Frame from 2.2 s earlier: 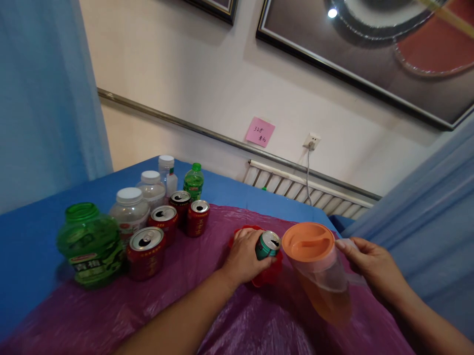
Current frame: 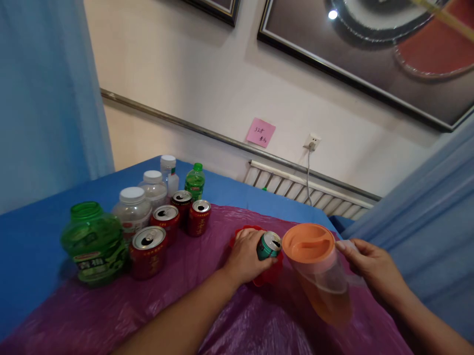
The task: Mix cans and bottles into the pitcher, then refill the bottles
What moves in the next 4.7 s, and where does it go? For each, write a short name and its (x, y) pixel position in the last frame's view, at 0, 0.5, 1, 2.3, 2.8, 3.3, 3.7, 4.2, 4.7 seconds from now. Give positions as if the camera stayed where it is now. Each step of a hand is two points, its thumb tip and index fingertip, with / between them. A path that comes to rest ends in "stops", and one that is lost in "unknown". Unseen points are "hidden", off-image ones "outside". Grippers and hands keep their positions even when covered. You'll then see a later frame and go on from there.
clear pitcher with orange lid: (318, 269) (318, 270) (318, 271) (316, 270) (317, 270) (315, 269) (314, 267) (313, 262) (310, 241)
right hand: (335, 243)/(346, 261) (336, 243)/(347, 262) (335, 243)/(346, 262) (334, 243)/(348, 262) (335, 243)/(349, 262) (332, 242)/(345, 261) (330, 241)/(346, 261) (337, 236)/(347, 255) (342, 231)/(344, 249)

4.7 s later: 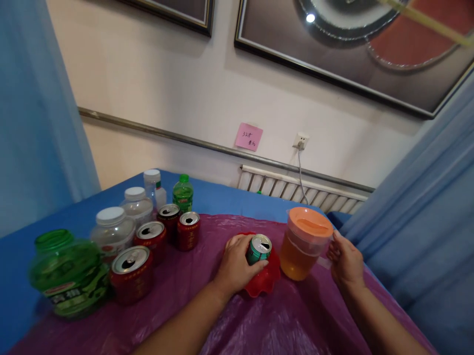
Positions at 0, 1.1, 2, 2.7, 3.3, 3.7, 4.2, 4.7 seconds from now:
right hand: (335, 231)/(339, 249) (347, 262)/(348, 260) (333, 268)/(339, 266) (356, 297)/(359, 295) (356, 301)/(358, 299) (361, 302)/(362, 301) (362, 303)/(362, 300) (347, 290)/(347, 285)

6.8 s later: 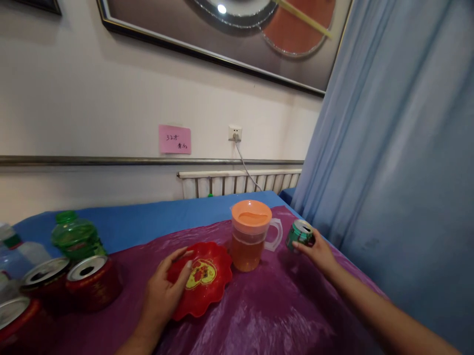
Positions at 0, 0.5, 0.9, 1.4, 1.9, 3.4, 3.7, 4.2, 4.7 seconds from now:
green soda can: (299, 236) (283, 211) (283, 212) stops
red drink can: (95, 283) (95, 283) (95, 283) (95, 283) (95, 283) (97, 286) (102, 286) (168, 267) (197, 266)
left hand: (191, 260)/(187, 249) (188, 266)/(185, 253) (188, 268)/(188, 256) (191, 265)/(189, 252) (170, 261)/(167, 246) (109, 281)/(78, 267) (110, 286)/(97, 270) (173, 267)/(143, 243) (200, 280)/(189, 244)
right hand: (292, 241)/(299, 227) (281, 208)/(284, 206) unknown

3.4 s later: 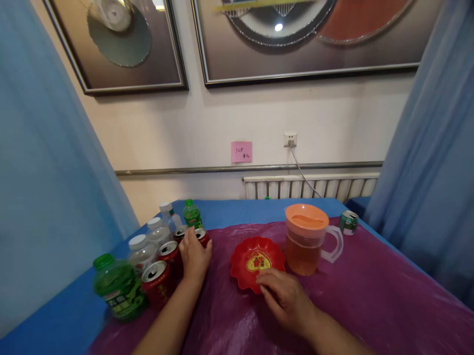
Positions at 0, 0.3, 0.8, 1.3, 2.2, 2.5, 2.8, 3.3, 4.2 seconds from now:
clear pitcher with orange lid: (305, 240) (305, 240) (305, 240) (305, 240) (305, 240) (307, 236) (309, 237) (311, 247) (305, 260)
red drink can: (202, 241) (204, 241) (238, 240) (257, 245) (253, 248) (254, 249) (254, 248) (255, 250) (259, 254)
left hand: (207, 239)/(195, 226) (208, 242)/(202, 231) (241, 240)/(224, 219) (259, 255)/(251, 226) (256, 255)/(250, 234) (257, 257)/(251, 236) (256, 258)/(251, 235) (259, 261)/(253, 237) (261, 267)/(257, 241)
right hand: (264, 290)/(255, 290) (269, 291)/(259, 289) (263, 283)/(260, 253) (256, 259)/(266, 234) (336, 227)/(340, 229) (328, 226)/(330, 237) (330, 221)/(337, 236) (325, 219)/(335, 233) (301, 228)/(324, 241)

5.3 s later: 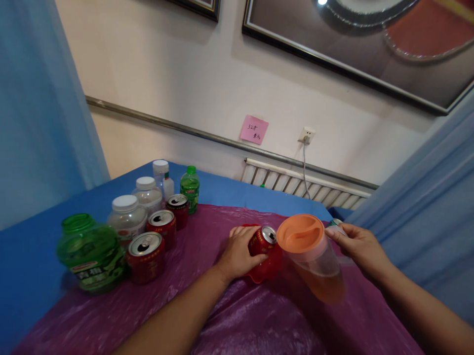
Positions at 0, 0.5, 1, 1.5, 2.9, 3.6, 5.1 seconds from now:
left hand: (265, 258)/(265, 231) (265, 258)/(265, 231) (265, 257)/(264, 230) (264, 257)/(263, 230) (264, 258)/(263, 231) (264, 257)/(263, 231) (261, 249)/(257, 224)

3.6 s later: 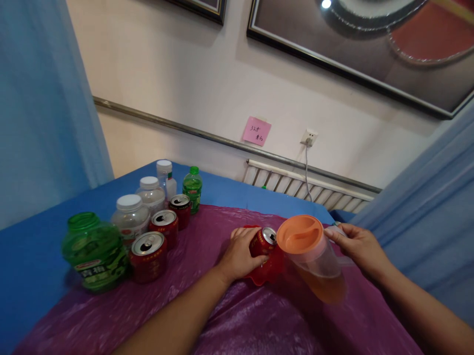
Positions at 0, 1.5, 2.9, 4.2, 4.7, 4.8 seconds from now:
clear pitcher with orange lid: (312, 258) hidden (314, 234) stops
red drink can: (262, 245) (258, 239) (274, 250) (354, 247) stops
left hand: (266, 259)/(265, 233) (262, 251)/(259, 226) (269, 260)/(270, 226) (257, 237)/(259, 225) (261, 244)/(265, 233) (264, 244)/(269, 235)

